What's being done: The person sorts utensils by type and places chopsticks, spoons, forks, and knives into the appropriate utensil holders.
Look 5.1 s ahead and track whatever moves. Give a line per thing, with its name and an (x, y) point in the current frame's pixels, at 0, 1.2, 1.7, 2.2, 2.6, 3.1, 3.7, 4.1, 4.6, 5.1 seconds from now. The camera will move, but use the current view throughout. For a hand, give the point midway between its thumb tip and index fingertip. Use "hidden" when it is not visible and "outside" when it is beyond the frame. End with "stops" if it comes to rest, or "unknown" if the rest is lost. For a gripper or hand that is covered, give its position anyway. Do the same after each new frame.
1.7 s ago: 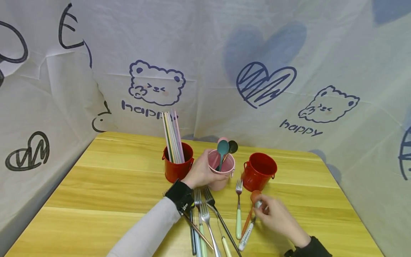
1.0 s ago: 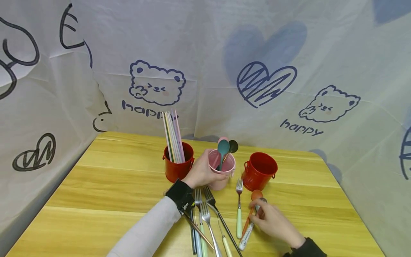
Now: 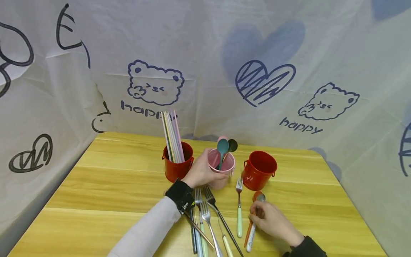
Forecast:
steel spoon with white handle: (254, 223) (262, 226) (264, 224) (263, 209) (259, 183) (252, 157) (242, 144) (234, 151) (218, 156) (218, 156)
right hand: (246, 210) (252, 208) (253, 206) (254, 188) (253, 167) (253, 146) (247, 136) (238, 142) (233, 149) (238, 158)

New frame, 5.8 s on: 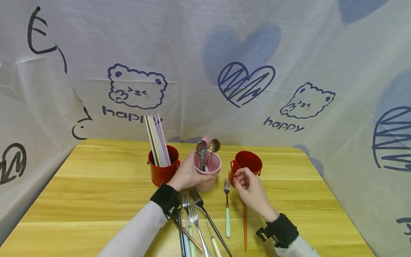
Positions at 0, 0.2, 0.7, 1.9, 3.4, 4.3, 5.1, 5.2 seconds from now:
orange spoon: (245, 219) (245, 219) (245, 219) (245, 219) (244, 218) (242, 203) (235, 170) (234, 164)
right hand: (233, 176) (237, 180) (244, 190) (236, 206) (236, 209) (235, 196) (230, 165) (230, 161)

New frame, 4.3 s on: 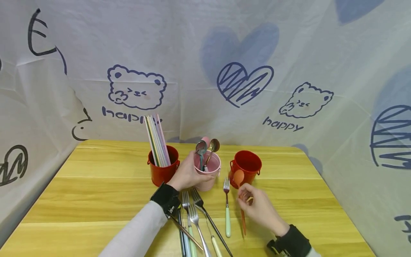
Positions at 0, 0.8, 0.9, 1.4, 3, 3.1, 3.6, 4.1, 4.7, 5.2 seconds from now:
orange spoon: (241, 202) (234, 170) (233, 164) (229, 147) (212, 158) stops
left hand: (207, 163) (207, 163) (207, 163) (207, 163) (207, 162) (207, 162) (207, 162) (205, 163) (192, 170) (168, 195)
right hand: (235, 195) (229, 165) (229, 161) (225, 145) (222, 176) (222, 178) (226, 189) (229, 195) (237, 190) (251, 176)

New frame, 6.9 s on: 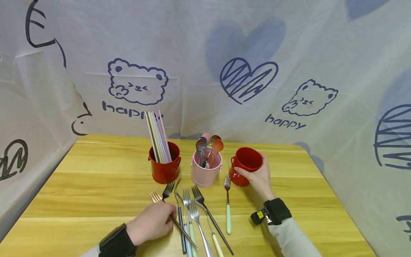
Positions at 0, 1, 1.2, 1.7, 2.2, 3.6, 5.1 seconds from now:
copper fork: (174, 221) (177, 212) (178, 211) (177, 216) (180, 214) (211, 178) (242, 156)
black fork: (164, 198) (167, 192) (168, 192) (165, 194) (175, 195) hidden (180, 191)
left hand: (174, 217) (179, 204) (181, 202) (180, 201) (185, 202) (213, 179) (244, 154)

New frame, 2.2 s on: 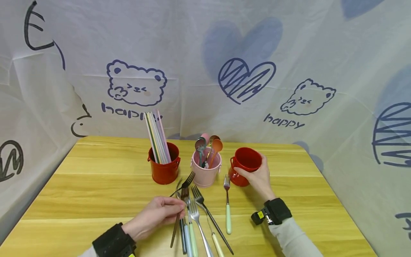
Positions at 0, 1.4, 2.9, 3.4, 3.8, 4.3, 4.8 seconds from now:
copper fork: (179, 213) (210, 178) (241, 156) (248, 161) (263, 166) stops
left hand: (185, 202) (213, 179) (243, 154) (235, 157) (230, 165) (211, 179) (183, 187)

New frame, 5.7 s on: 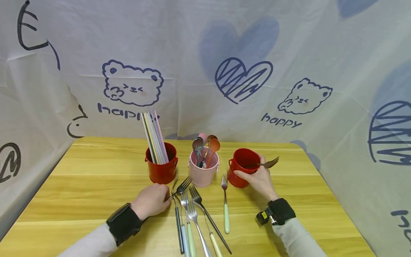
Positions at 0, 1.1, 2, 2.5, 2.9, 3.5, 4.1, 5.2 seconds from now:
black fork: (169, 198) (168, 203) (203, 182) (229, 155) (238, 149) (246, 152) (256, 166) (258, 166)
left hand: (169, 198) (173, 201) (207, 179) (231, 155) (241, 144) (249, 148) (245, 159) (211, 186)

